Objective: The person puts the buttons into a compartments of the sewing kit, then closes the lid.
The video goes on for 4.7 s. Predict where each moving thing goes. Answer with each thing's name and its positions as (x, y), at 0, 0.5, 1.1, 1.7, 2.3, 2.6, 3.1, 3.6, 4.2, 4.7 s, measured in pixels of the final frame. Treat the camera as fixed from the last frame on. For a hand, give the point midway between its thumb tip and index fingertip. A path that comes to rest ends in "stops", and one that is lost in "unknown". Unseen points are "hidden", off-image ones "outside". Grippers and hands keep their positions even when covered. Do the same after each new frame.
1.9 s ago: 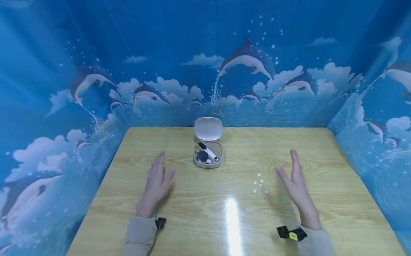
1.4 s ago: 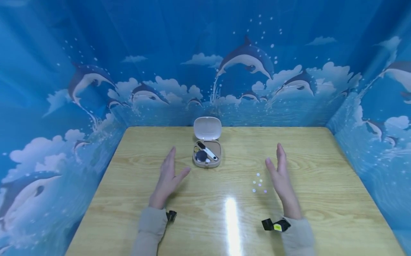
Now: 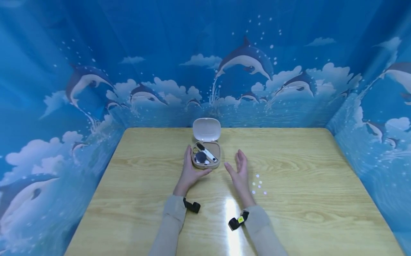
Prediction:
sewing kit case with hinged lid: (206, 149) (207, 148) (208, 150) (210, 155) (214, 164) (216, 168) (218, 170) (218, 172) (222, 176) (222, 176)
left hand: (199, 157) (199, 157) (201, 159) (205, 165) (208, 174) (209, 177) (211, 180) (211, 181) (213, 183) (216, 183)
right hand: (233, 157) (219, 160) (217, 162) (220, 167) (224, 177) (226, 181) (227, 185) (230, 183) (261, 171) (273, 167)

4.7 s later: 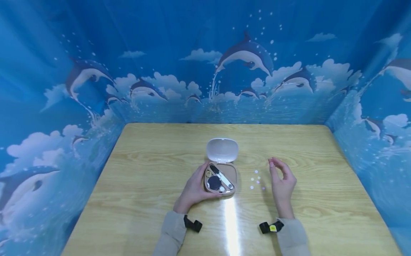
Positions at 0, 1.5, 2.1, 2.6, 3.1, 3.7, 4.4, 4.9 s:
right hand: (272, 162) (257, 172) stops

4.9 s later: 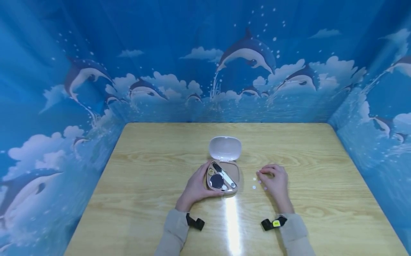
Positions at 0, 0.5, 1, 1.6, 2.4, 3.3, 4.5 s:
small white button: (258, 172) (258, 170) (258, 167) (252, 165) (241, 167) (233, 169) (230, 168)
right hand: (258, 173) (259, 172) (259, 168) (253, 167) (242, 169) (233, 170) (230, 169)

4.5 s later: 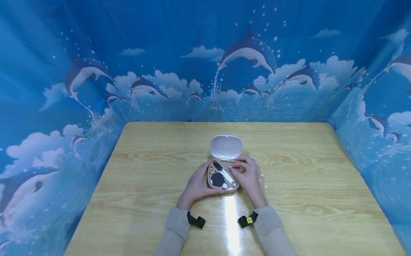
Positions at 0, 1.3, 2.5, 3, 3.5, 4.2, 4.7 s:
right hand: (230, 168) (244, 167) (257, 177) (259, 180) stops

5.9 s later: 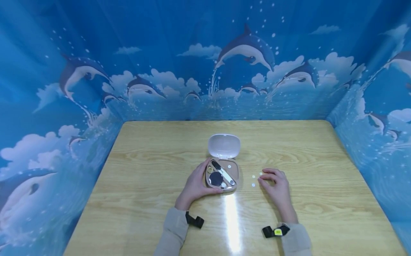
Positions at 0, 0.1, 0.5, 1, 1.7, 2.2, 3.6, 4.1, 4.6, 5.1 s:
small pink button: (259, 177) (259, 177) (259, 176) (258, 175) (253, 169) (248, 166) (238, 165) (236, 166) (233, 169) (232, 169)
right hand: (260, 179) (260, 179) (260, 178) (259, 176) (253, 171) (249, 168) (238, 167) (236, 168) (233, 170) (233, 171)

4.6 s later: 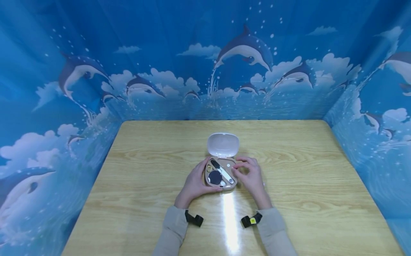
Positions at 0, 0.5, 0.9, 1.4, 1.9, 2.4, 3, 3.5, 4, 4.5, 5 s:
right hand: (232, 168) (232, 170) (232, 170) (234, 167) (243, 167) (256, 170) (259, 176) (256, 180) (256, 176) (253, 176) (253, 176)

